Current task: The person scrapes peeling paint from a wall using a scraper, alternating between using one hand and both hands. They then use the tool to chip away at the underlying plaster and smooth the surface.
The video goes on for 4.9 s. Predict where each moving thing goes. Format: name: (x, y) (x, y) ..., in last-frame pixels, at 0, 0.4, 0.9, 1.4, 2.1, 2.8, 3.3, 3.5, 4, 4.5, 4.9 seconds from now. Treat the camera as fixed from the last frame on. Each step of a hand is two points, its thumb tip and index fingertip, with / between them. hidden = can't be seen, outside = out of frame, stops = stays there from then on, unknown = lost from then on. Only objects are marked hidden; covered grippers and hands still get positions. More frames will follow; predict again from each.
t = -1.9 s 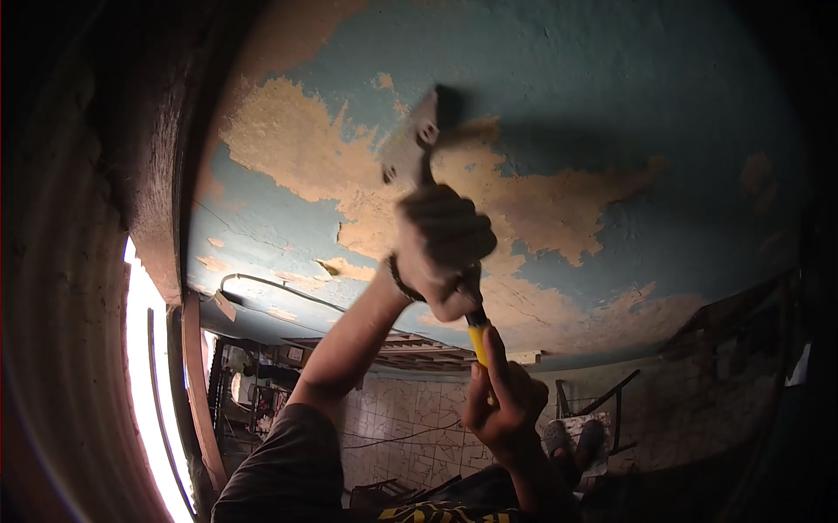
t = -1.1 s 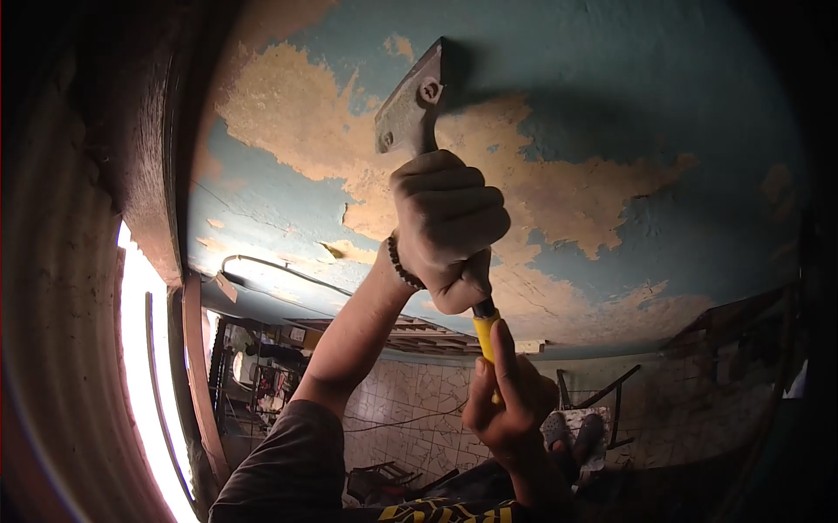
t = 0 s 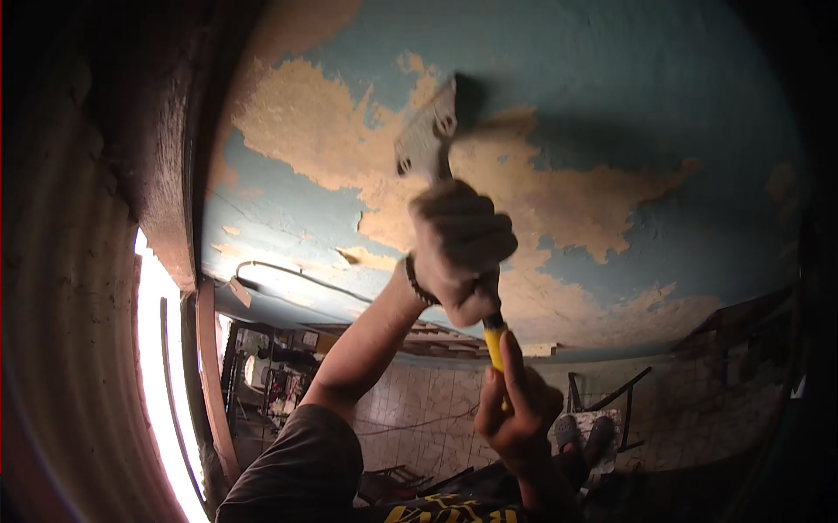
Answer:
metal paint scraper with yellow handle: (435, 154) (432, 159) (419, 166) (419, 180) (405, 177) (400, 174) (388, 156) (401, 173) (343, 122) (358, 143) (330, 123)
left hand: (494, 284)/(480, 255) (494, 276)/(481, 250) (472, 281)/(461, 255) (467, 292)/(460, 266) (460, 287)/(446, 263) (455, 291)/(445, 260) (456, 267)/(440, 243) (462, 279)/(450, 252) (422, 229)/(392, 214) (427, 254)/(408, 233) (413, 228)/(384, 214)
right hand: (492, 376)/(505, 333) (493, 375)/(508, 331) (478, 376)/(491, 333) (473, 375)/(487, 339) (466, 380)/(477, 336) (465, 374)/(473, 332) (468, 368)/(479, 320) (471, 376)/(482, 330) (452, 355)/(458, 295) (452, 366)/(460, 313) (449, 351)/(451, 289)

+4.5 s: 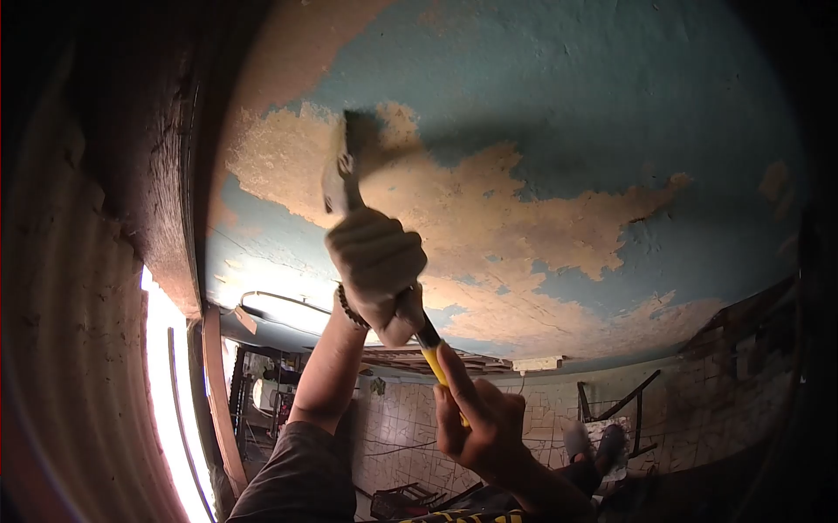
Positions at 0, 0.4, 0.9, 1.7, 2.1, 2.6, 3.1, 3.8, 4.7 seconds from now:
metal paint scraper with yellow handle: (346, 190) (316, 174) (315, 188) (315, 159) (281, 157) (251, 152) (414, 135) (545, 161) (615, 199)
left hand: (416, 295)/(396, 276) (400, 273)/(373, 261) (378, 276)/(351, 267) (392, 266)/(362, 255) (351, 254)/(330, 247) (321, 239)/(305, 233) (479, 273)/(468, 251) (559, 310)/(564, 273) (602, 335)/(608, 308)
right hand: (447, 395)/(451, 347) (442, 382)/(440, 327) (409, 399)/(414, 334) (419, 385)/(425, 325) (392, 375)/(391, 314) (365, 358)/(364, 294) (487, 363)/(502, 312) (560, 364)/(589, 322) (591, 371)/(608, 345)

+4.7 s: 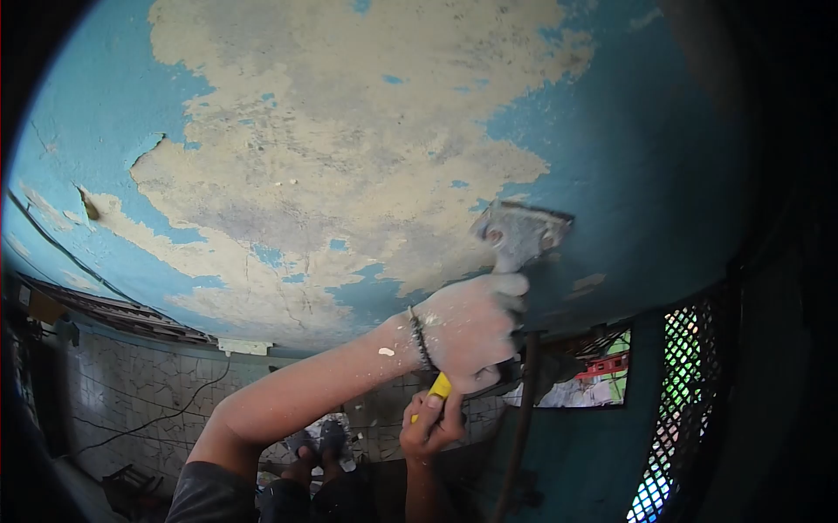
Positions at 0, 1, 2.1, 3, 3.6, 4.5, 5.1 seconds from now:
metal paint scraper with yellow handle: (516, 250) (539, 238) (565, 223) (602, 186) (605, 168) (532, 198) (577, 172)
left hand: (482, 369)/(491, 346) (521, 368)/(508, 357) (543, 374)/(531, 348) (572, 364)/(559, 338) (579, 357)/(563, 337) (508, 384)/(499, 355) (557, 365)/(545, 344)
right hand: (432, 397)/(442, 371) (454, 411)/(483, 376) (471, 415)/(507, 377) (493, 423)/(536, 373) (489, 409)/(538, 362) (432, 431)/(484, 387) (462, 426)/(515, 377)

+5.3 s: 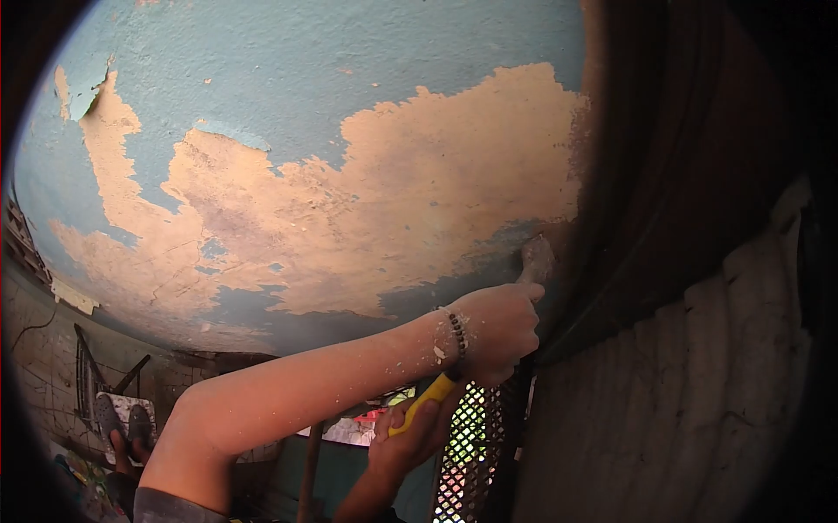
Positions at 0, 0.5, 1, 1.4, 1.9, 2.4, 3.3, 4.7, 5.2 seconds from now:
metal paint scraper with yellow handle: (533, 267) (538, 262) (510, 271) (477, 268) (500, 261) (498, 268) (539, 268) (483, 299) (397, 317)
left hand: (497, 364)/(488, 351) (497, 359)/(489, 348) (469, 367)/(461, 354) (438, 373)/(432, 361) (452, 364)/(445, 354) (451, 368)/(445, 357) (501, 361)/(495, 348) (444, 377)/(438, 362) (369, 383)/(360, 376)
right hand: (432, 402)/(453, 380) (430, 400)/(457, 376) (405, 409)/(425, 378) (362, 420)/(396, 384) (372, 410)/(409, 374) (367, 416)/(399, 382) (436, 398)/(456, 373) (391, 390)/(407, 376) (325, 396)/(342, 384)

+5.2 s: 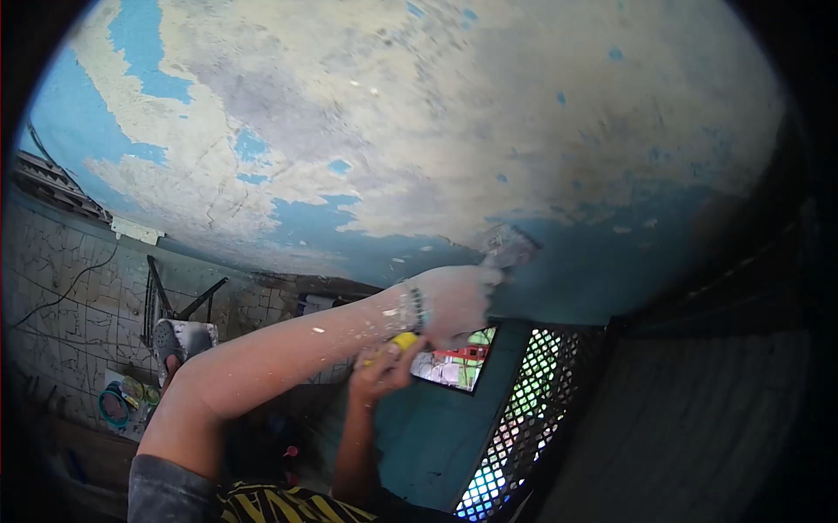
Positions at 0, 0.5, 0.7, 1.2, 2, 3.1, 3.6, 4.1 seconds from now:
metal paint scraper with yellow handle: (504, 254) (565, 250) (562, 249) (413, 260) (493, 257) (490, 252) (468, 249) (479, 250)
left hand: (456, 337)/(445, 327) (504, 342)/(498, 327) (505, 340)/(497, 327) (385, 322)/(375, 317) (453, 338)/(443, 328) (456, 335)/(446, 322) (432, 332)/(423, 323) (438, 339)/(428, 328)
right hand: (396, 346)/(421, 330) (440, 356)/(465, 335) (437, 356)/(460, 335) (336, 334)/(357, 320) (393, 353)/(415, 333) (391, 361)/(415, 340) (373, 355)/(399, 335) (378, 358)/(404, 335)

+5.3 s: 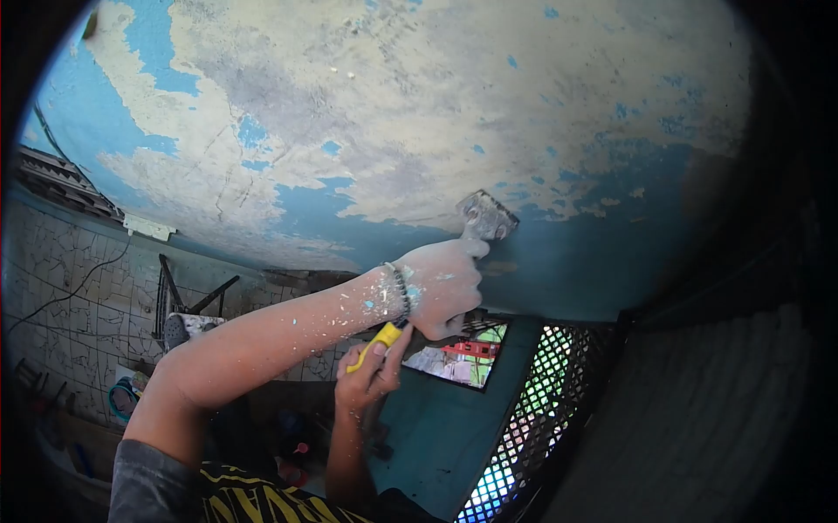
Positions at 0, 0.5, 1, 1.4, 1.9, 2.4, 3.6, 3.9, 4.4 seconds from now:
metal paint scraper with yellow handle: (482, 225) (584, 216) (591, 225) (536, 231) (492, 238) (491, 233) (565, 230) (504, 239) (488, 235)
left hand: (451, 319)/(435, 308) (526, 312)/(522, 302) (493, 319)/(492, 311) (480, 316)/(480, 306) (446, 318)/(446, 307) (450, 316)/(448, 305) (494, 318)/(494, 308) (465, 317)/(460, 307) (447, 316)/(443, 307)
right hand: (381, 345)/(406, 323) (439, 323)/(468, 307) (453, 327)/(472, 312) (414, 326)/(440, 314) (392, 335)/(417, 319) (389, 332)/(413, 316) (430, 327)/(455, 314) (397, 330)/(422, 317) (386, 331)/(412, 316)

